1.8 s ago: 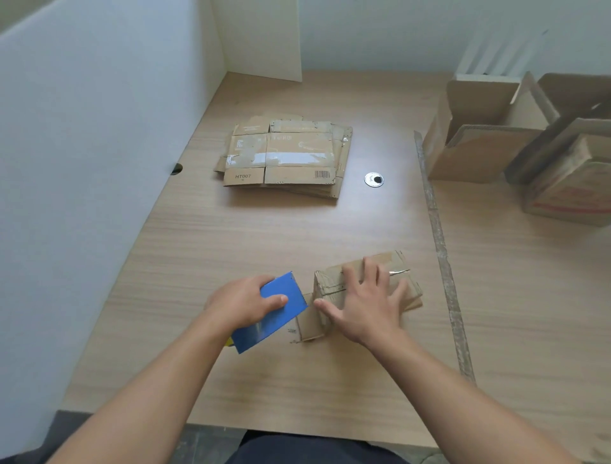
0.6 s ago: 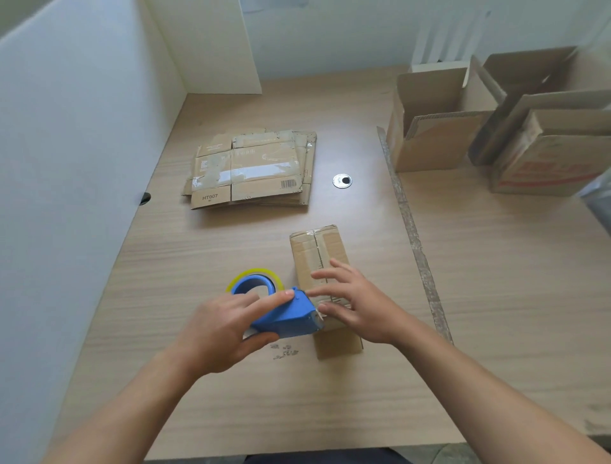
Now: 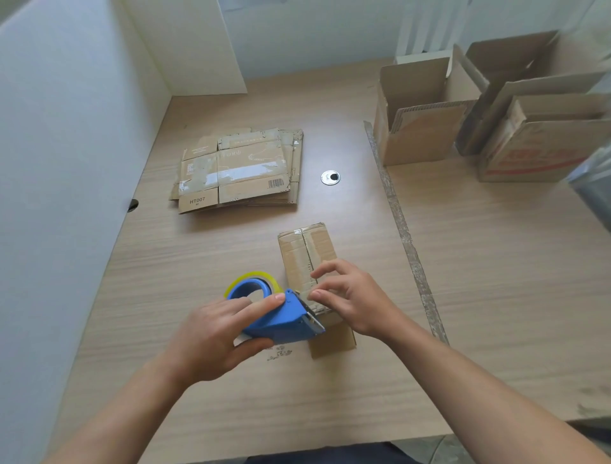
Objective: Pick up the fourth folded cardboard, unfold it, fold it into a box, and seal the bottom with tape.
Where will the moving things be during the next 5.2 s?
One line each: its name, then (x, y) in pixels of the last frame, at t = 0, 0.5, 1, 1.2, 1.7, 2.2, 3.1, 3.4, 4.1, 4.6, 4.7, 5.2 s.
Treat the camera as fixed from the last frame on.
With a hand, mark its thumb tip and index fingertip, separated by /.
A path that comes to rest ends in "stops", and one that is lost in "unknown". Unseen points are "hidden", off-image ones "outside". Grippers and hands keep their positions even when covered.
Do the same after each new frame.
blue tape dispenser: (272, 311) (250, 330) (253, 330) (258, 329) (257, 327) (260, 327) (222, 336) (242, 318) (267, 294) (253, 277) (255, 267) (279, 261)
small cardboard box with pink sticker: (314, 280) (314, 280) (314, 280) (314, 280) (314, 280) (315, 278) (314, 273) (312, 272) (322, 265) (326, 266) (330, 267) (323, 267)
left hand: (272, 331)/(279, 283) (254, 332)/(272, 290) (267, 319)/(279, 298) (273, 319)/(285, 306) (273, 316)/(281, 305) (275, 314)/(282, 304) (233, 326)/(252, 303) (252, 306)/(255, 279) (281, 288)/(270, 262) (260, 271)/(248, 241) (267, 260)/(255, 228) (295, 262)/(290, 226)
right hand: (310, 293)/(308, 297) (369, 284)/(369, 301) (369, 289)/(374, 303) (359, 295)/(366, 310) (367, 290)/(367, 291) (342, 308)/(338, 299) (327, 309)/(317, 286) (326, 306)/(316, 288) (323, 296)/(315, 285) (326, 289)/(332, 253) (329, 293)/(352, 253) (335, 287)/(344, 276)

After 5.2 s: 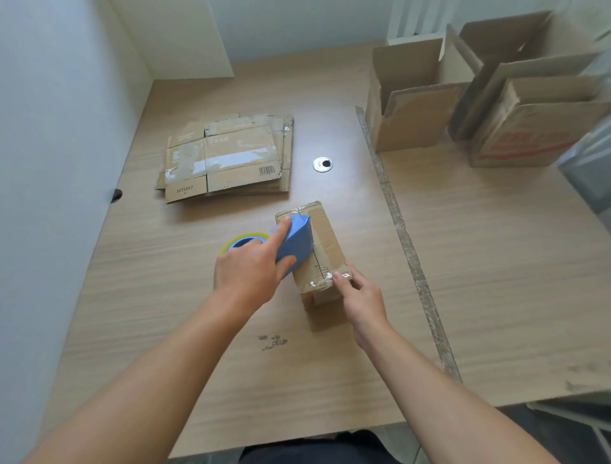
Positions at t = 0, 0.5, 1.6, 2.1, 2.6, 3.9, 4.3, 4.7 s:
blue tape dispenser: (272, 249) (240, 251) (226, 276) (223, 279) (224, 290) (217, 307) (224, 301) (227, 299)
small cardboard box with pink sticker: (317, 255) (296, 292) (295, 291) (292, 260) (290, 268) stops
left hand: (289, 249)/(283, 212) (249, 255)/(243, 217) (229, 267)/(216, 233) (225, 285)/(217, 243) (230, 309)/(232, 270) (240, 295)/(257, 276) (250, 290)/(255, 279) (254, 288)/(255, 280)
right hand: (330, 275)/(339, 263) (337, 269)/(323, 267) (289, 339)/(282, 274) (306, 290)/(287, 266) (273, 280)/(262, 256) (336, 279)/(340, 293) (328, 281)/(335, 297) (323, 286)/(321, 303)

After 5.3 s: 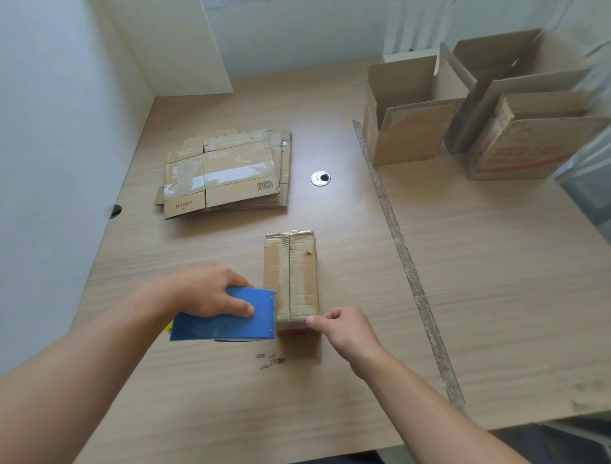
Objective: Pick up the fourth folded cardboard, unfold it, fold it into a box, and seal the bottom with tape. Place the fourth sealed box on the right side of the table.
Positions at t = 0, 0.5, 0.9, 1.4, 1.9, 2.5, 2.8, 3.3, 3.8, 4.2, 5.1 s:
blue tape dispenser: (223, 317) (223, 316) (224, 319) (224, 320) (222, 319) (199, 317) (220, 312) (213, 319) (203, 327) (205, 332) (205, 332)
small cardboard box with pink sticker: (292, 286) (290, 283) (288, 280) (288, 277) (286, 276) (281, 273) (281, 274) (280, 276) (280, 278) (283, 277) (294, 273)
left hand: (252, 308)/(255, 295) (252, 306)/(255, 295) (249, 310)/(256, 295) (251, 309)/(256, 297) (243, 310)/(255, 296) (223, 304)/(233, 291) (242, 298)/(247, 282) (246, 302)/(241, 300) (225, 332)/(212, 298) (257, 317)/(252, 278) (289, 315)/(282, 286)
right hand: (307, 316)/(320, 329) (312, 320)/(321, 303) (306, 319)/(286, 299) (312, 316)/(294, 299) (299, 313)/(289, 285) (300, 310)/(291, 282) (301, 310)/(292, 283) (301, 314)/(287, 286) (297, 311)/(285, 283) (304, 317)/(289, 287) (316, 311)/(312, 276)

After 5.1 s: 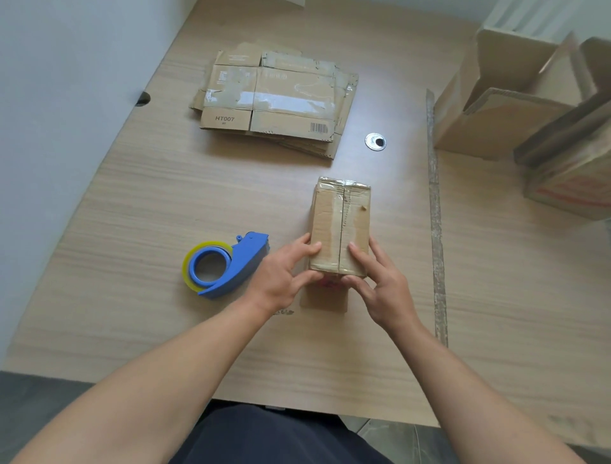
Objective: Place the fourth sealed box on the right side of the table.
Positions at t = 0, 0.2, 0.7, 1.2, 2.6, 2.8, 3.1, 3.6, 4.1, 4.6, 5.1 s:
small cardboard box with pink sticker: (340, 234) (341, 234) (348, 233) (343, 244) (338, 259) (337, 260) (337, 262) (337, 259) (339, 259) (364, 246) (377, 231)
left hand: (317, 274)/(317, 243) (322, 279)/(321, 243) (322, 266)/(324, 241) (305, 247)/(307, 221) (335, 251)/(292, 217) (309, 241)/(298, 218) (301, 238)/(305, 223) (301, 235)/(294, 221) (304, 268)/(290, 232) (329, 243)/(314, 212) (338, 210)/(325, 189)
right hand: (346, 279)/(353, 243) (347, 281)/(354, 245) (347, 280)/(352, 247) (366, 223)/(387, 195) (339, 255)/(380, 237) (358, 251)/(375, 240) (374, 251)/(375, 236) (375, 248)/(384, 236) (381, 275)/(392, 261) (406, 262)/(409, 252) (431, 240)/(423, 229)

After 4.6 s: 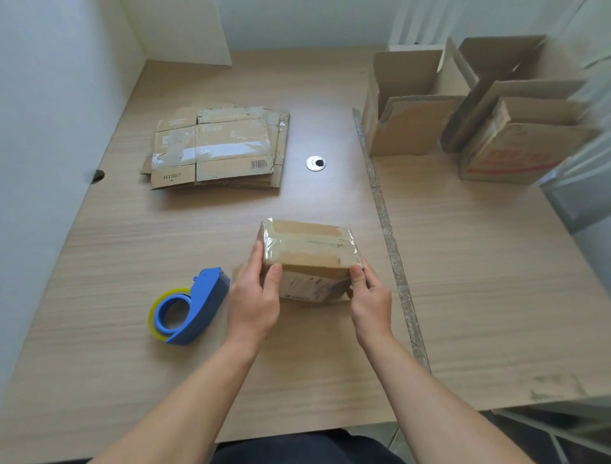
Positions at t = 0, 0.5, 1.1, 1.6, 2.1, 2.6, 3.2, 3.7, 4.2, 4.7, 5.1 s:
small cardboard box with pink sticker: (309, 258) (313, 242) (314, 256) (311, 249) (307, 275) (314, 271) (313, 289) (313, 273) (314, 275) (318, 265) (363, 238)
left hand: (272, 263)/(255, 239) (270, 232)/(258, 216) (275, 242)/(264, 206) (248, 241)/(260, 239) (263, 271)/(262, 263) (280, 288)/(272, 249) (294, 327)/(274, 281) (291, 293)/(265, 248) (290, 308)/(254, 253) (288, 280)/(285, 262) (329, 247)/(329, 219)
right hand: (351, 264)/(356, 254) (364, 238)/(357, 230) (354, 244)/(367, 217) (384, 234)/(355, 239) (350, 265)/(361, 233) (340, 229)/(346, 232) (346, 253)/(348, 238) (359, 235)/(356, 222) (382, 245)/(382, 226) (342, 297)/(367, 247) (379, 269)/(410, 236)

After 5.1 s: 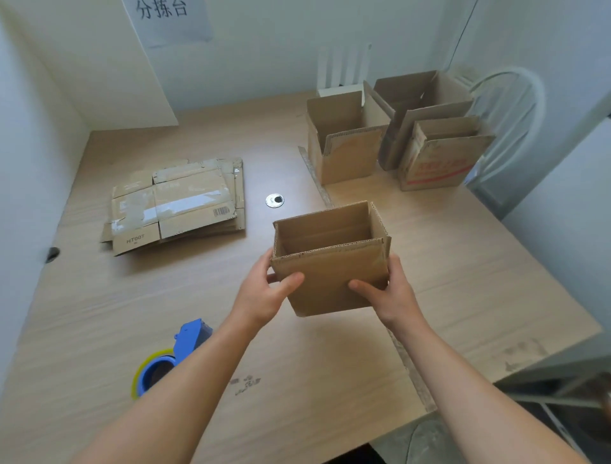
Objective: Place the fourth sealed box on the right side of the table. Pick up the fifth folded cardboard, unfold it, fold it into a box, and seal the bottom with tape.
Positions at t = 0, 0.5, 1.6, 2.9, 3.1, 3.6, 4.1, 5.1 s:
small cardboard box with pink sticker: (330, 260) (376, 203) (370, 171) stops
cardboard box marked HT007: (173, 205) (173, 205) (173, 205) (170, 202) (174, 206) (182, 206) (248, 253) (284, 348)
left hand: (301, 275)/(296, 250) (331, 205)/(316, 182) (329, 196)/(320, 181) (123, 225)/(119, 222) (130, 223)/(121, 217) (137, 200)/(113, 202) (208, 311)/(184, 246) (245, 372)/(199, 334)
right hand: (349, 284)/(369, 250) (395, 212)/(410, 187) (388, 188)/(391, 191) (203, 199)/(212, 197) (210, 198)/(220, 193) (216, 188)/(230, 186) (278, 234)/(299, 201) (334, 335)/(332, 301)

